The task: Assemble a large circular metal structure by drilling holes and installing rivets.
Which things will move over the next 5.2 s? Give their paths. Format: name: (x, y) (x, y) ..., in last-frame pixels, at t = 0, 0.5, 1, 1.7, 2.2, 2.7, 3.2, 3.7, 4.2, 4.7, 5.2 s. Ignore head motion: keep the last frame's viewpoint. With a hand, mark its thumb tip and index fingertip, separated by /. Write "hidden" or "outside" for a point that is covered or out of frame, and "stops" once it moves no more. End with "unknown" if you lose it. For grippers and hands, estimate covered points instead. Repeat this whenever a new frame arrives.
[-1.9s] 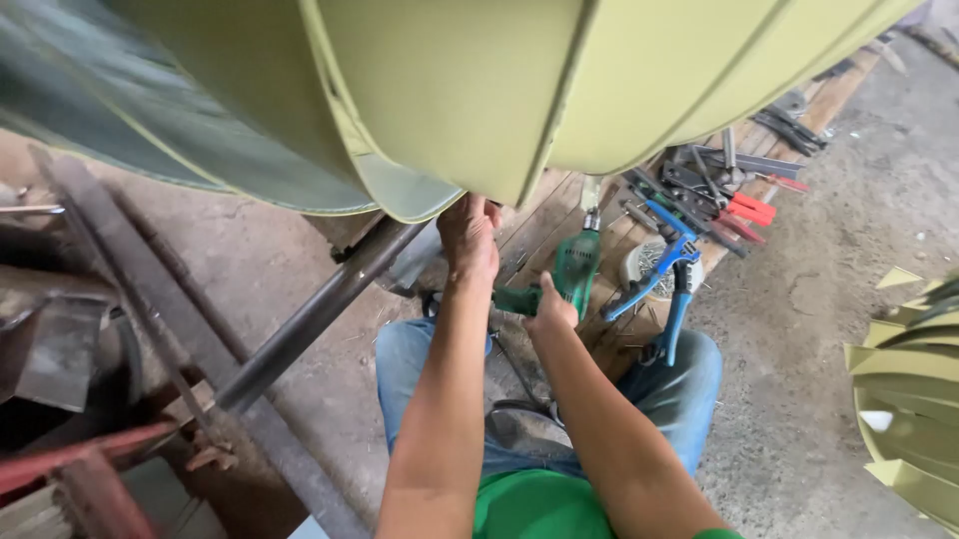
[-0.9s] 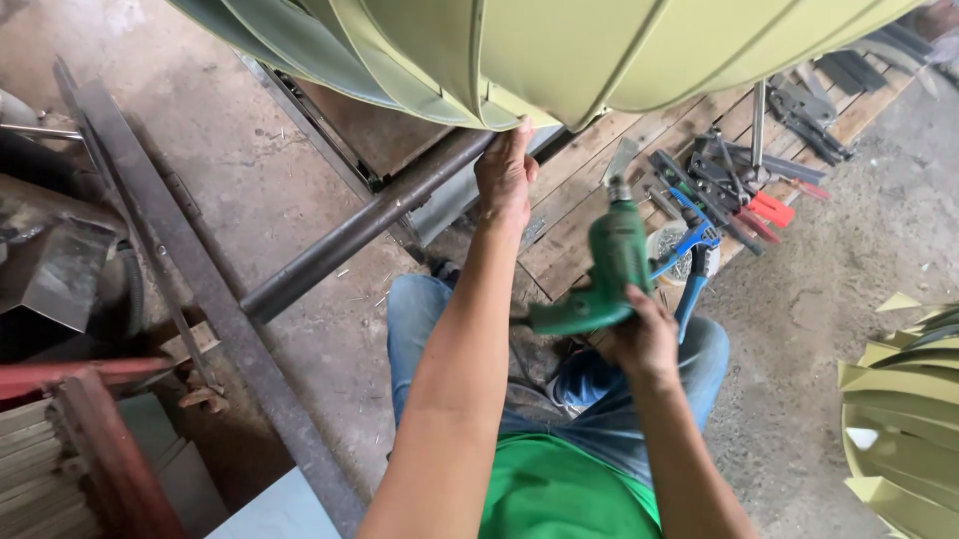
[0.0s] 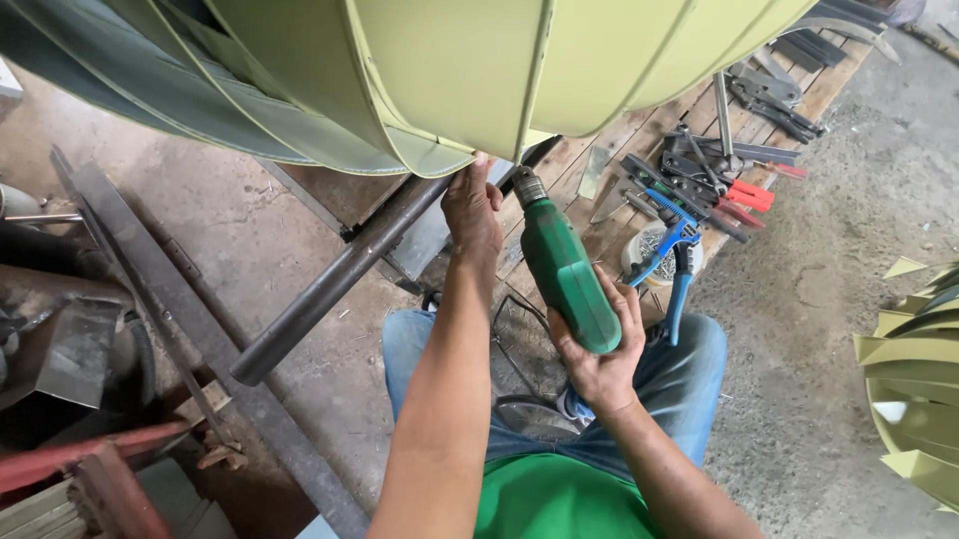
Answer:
green electric drill: (563, 273) (560, 245) (555, 235) (551, 236) (565, 266) (559, 270) (567, 270) (560, 252) (580, 256) stops
blue hand rivet gun: (673, 252) (673, 252) (673, 252) (673, 252) (673, 252) (673, 252) (673, 252) (668, 251) (631, 241) (539, 236) (544, 227)
large pale-green metal turbine ventilator: (435, 63) (444, 22) (449, 20) (440, 25) (417, 32) (408, 35) (450, 28) stops
left hand: (480, 152)/(483, 147) (484, 151)/(488, 151) (479, 153)/(488, 159) (475, 154)/(487, 165) (477, 158)/(482, 153) (478, 161)/(485, 160) (571, 247)/(558, 259) (581, 264)/(536, 233) (601, 223)/(582, 228) (573, 236)/(549, 215) (572, 233)/(555, 211)
right hand: (554, 313)/(592, 266) (537, 310)/(580, 253) (534, 304)/(577, 249) (532, 299)/(574, 247) (535, 303)/(577, 254) (529, 315)/(572, 264) (557, 313)/(582, 281) (664, 290)/(695, 278) (632, 292)/(658, 267) (525, 281)/(538, 260) (530, 273)/(541, 253)

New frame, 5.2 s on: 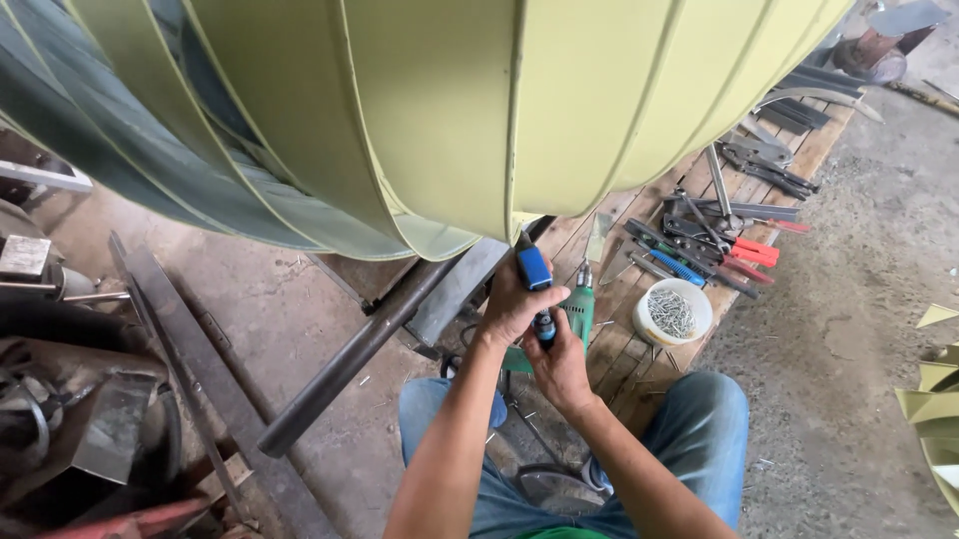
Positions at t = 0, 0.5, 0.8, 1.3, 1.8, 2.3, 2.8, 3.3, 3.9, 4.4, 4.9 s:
blue hand rivet gun: (536, 287) (522, 270) (522, 271) (520, 277) (520, 274) (519, 279) (513, 272) (530, 285) (584, 341) (576, 332) (567, 335)
large pale-green metal turbine ventilator: (427, 102) (427, 102) (431, 74) (427, 69) (434, 71) (435, 78) (418, 88) (422, 124) stops
small silver rivet: hidden hidden hidden hidden hidden hidden hidden hidden hidden (648, 302) (679, 310)
left hand: (562, 294)/(546, 273) (556, 271)/(527, 233) (543, 262)/(501, 230) (539, 264)/(496, 232) (540, 263)/(494, 222) (539, 265)/(495, 220) (526, 255)/(492, 224) (530, 283)/(501, 242) (587, 359)/(562, 351) (572, 352)/(554, 344) (570, 353)/(552, 343)
right hand: (526, 333)/(536, 312) (524, 324)/(536, 301) (526, 322)/(541, 287) (511, 305)/(524, 268) (514, 302)/(528, 274) (507, 322)/(524, 279) (513, 327)/(533, 266) (523, 324)/(539, 308) (586, 378)/(581, 347) (644, 303)/(646, 298) (677, 289)/(678, 287)

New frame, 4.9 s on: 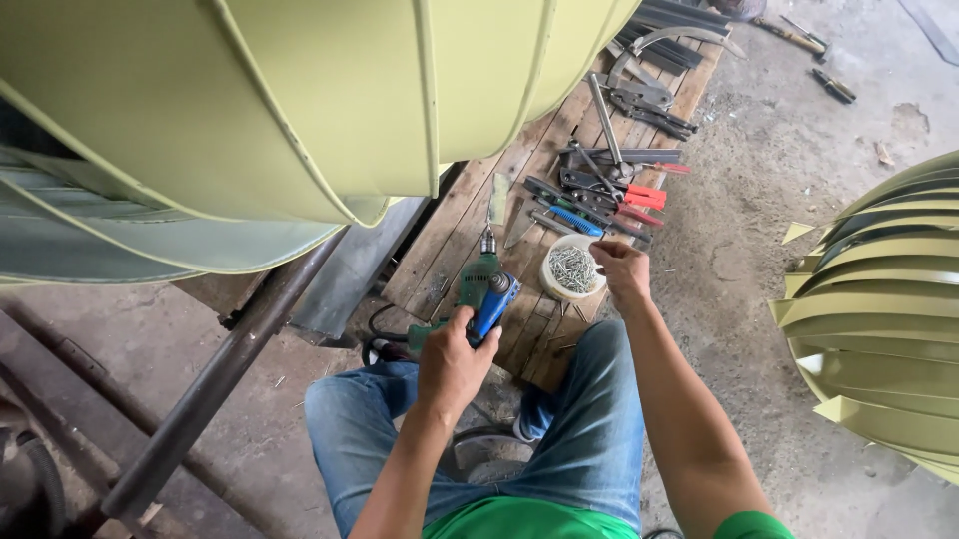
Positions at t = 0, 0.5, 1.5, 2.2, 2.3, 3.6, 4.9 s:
blue hand rivet gun: (489, 313) (502, 307) (467, 308) (477, 316) (477, 317) (410, 348) (575, 256)
small silver rivet: (596, 266) (584, 273) (546, 293) (512, 285) (514, 286) (405, 295) hidden
left hand: (497, 329)/(478, 322) (514, 327)/(476, 306) (467, 344)/(443, 337) (460, 349)/(448, 343) (457, 346)/(448, 343) (427, 391)/(397, 392) (146, 315)/(149, 318)
right hand: (592, 247)/(593, 245) (509, 326)/(485, 331) (558, 295)/(541, 279) (528, 285)/(520, 278) (528, 286)/(521, 279) (443, 387)/(426, 346) (585, 256)/(600, 238)

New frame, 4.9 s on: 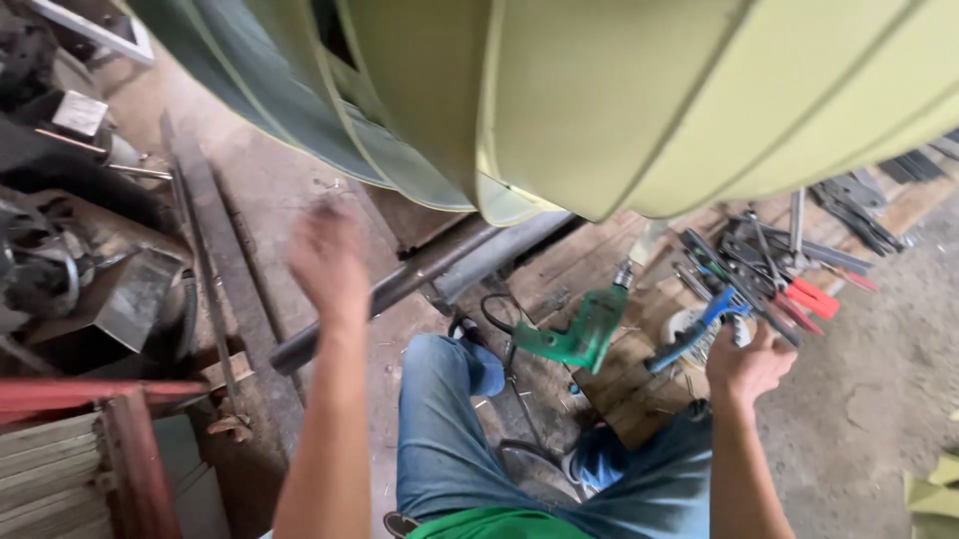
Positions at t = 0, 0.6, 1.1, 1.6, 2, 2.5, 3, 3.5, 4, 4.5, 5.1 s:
green electric drill: (590, 328) (590, 328) (590, 328) (590, 328) (590, 328) (590, 328) (590, 328) (592, 307) (608, 302) (630, 347) (625, 328)
large pale-green metal turbine ventilator: (539, 90) (503, 63) (468, 96) (501, 100) (495, 100) (499, 95) (500, 97) (503, 101) (498, 92) (470, 97) (481, 84)
left hand: (342, 210)/(341, 213) (297, 86)/(288, 74) (301, 148)/(285, 130) (378, 238)/(381, 242) (549, 205)/(545, 190) (551, 199)/(549, 188) (548, 197)/(533, 185) (555, 203)/(551, 205) (543, 207)/(534, 196) (541, 204)/(533, 194) (551, 200)/(538, 189)
right hand: (726, 324)/(751, 313) (681, 149)/(645, 132) (660, 106)/(633, 101) (665, 202)/(650, 212) (563, 206)/(581, 183) (575, 198)/(592, 184) (560, 345)/(561, 357) (586, 314)/(570, 335) (624, 305)/(613, 302) (630, 387)/(657, 354) (609, 366)/(644, 334)

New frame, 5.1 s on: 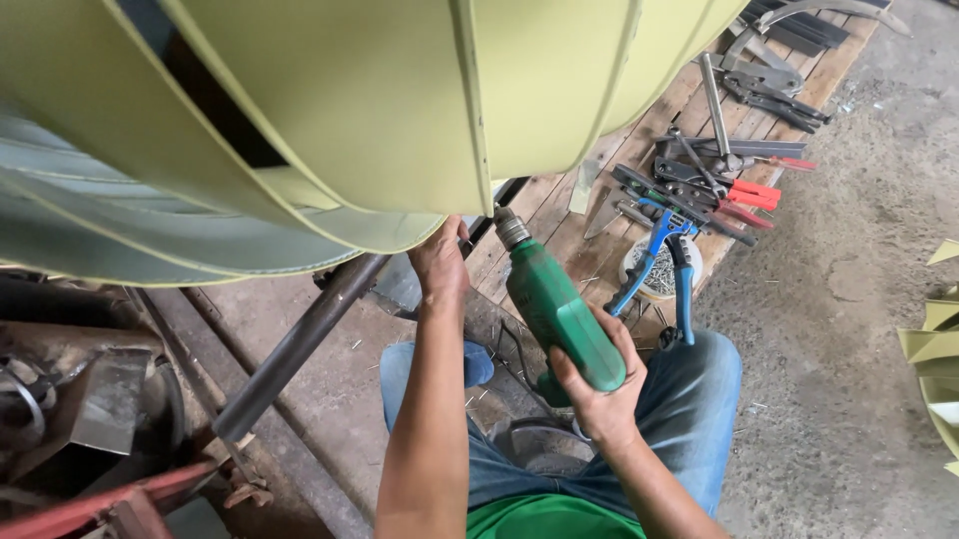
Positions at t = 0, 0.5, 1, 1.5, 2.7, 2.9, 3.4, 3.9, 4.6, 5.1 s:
green electric drill: (559, 311) (548, 307) (544, 307) (538, 304) (566, 286) (584, 287) (562, 277) stops
blue hand rivet gun: (667, 249) (667, 249) (667, 249) (667, 249) (662, 260) (675, 260) (546, 266) (529, 256) (530, 253) (527, 261)
large pale-green metal turbine ventilator: (337, 108) (356, 106) (358, 116) (342, 113) (371, 109) (371, 109) (371, 109) (371, 109) (371, 109) (379, 128)
left hand: (455, 201)/(439, 193) (450, 200)/(438, 193) (436, 218)/(420, 203) (438, 211)/(429, 210) (591, 269)/(544, 265) (612, 256)/(563, 245) (581, 246)/(540, 228) (543, 234)/(522, 211) (570, 243)/(542, 239) (558, 244)/(529, 242)
right hand: (555, 354)/(582, 309) (542, 346)/(573, 301) (535, 346)/(569, 296) (532, 343)/(564, 297) (667, 309)/(698, 291) (683, 312)/(703, 299) (533, 315)/(540, 295) (515, 295)/(524, 283) (527, 296)/(539, 268) (526, 289)/(540, 270)

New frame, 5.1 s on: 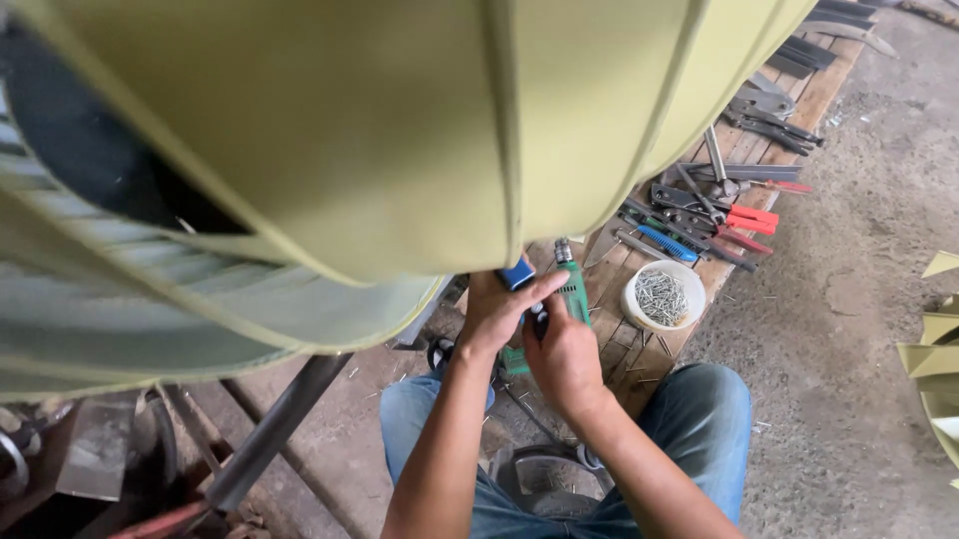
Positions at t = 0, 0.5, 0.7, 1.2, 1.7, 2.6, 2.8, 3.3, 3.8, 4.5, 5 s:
blue hand rivet gun: (526, 290) (529, 279) (528, 284) (524, 291) (523, 287) (512, 273) (519, 277) (519, 269) (587, 365) (569, 378) (571, 367)
large pale-green metal turbine ventilator: (367, 157) (354, 134) (354, 146) (359, 149) (369, 134) (371, 126) (368, 127) (378, 131) (329, 137) stops
left hand: (560, 278)/(529, 275) (542, 284)/(485, 224) (541, 266)/(472, 224) (539, 272)/(479, 227) (538, 258)/(476, 214) (522, 254)/(459, 213) (526, 251)/(456, 209) (531, 259)/(470, 227) (575, 398)/(541, 382) (557, 411)/(524, 402) (577, 410)/(541, 399)
right hand: (525, 321)/(539, 300) (526, 318)/(542, 301) (525, 323)/(540, 303) (493, 322)/(499, 287) (502, 332)/(504, 297) (492, 318)/(498, 294) (517, 337)/(521, 308) (487, 321)/(497, 304) (586, 422)/(577, 385) (671, 287)/(675, 281) (536, 448)/(534, 425)

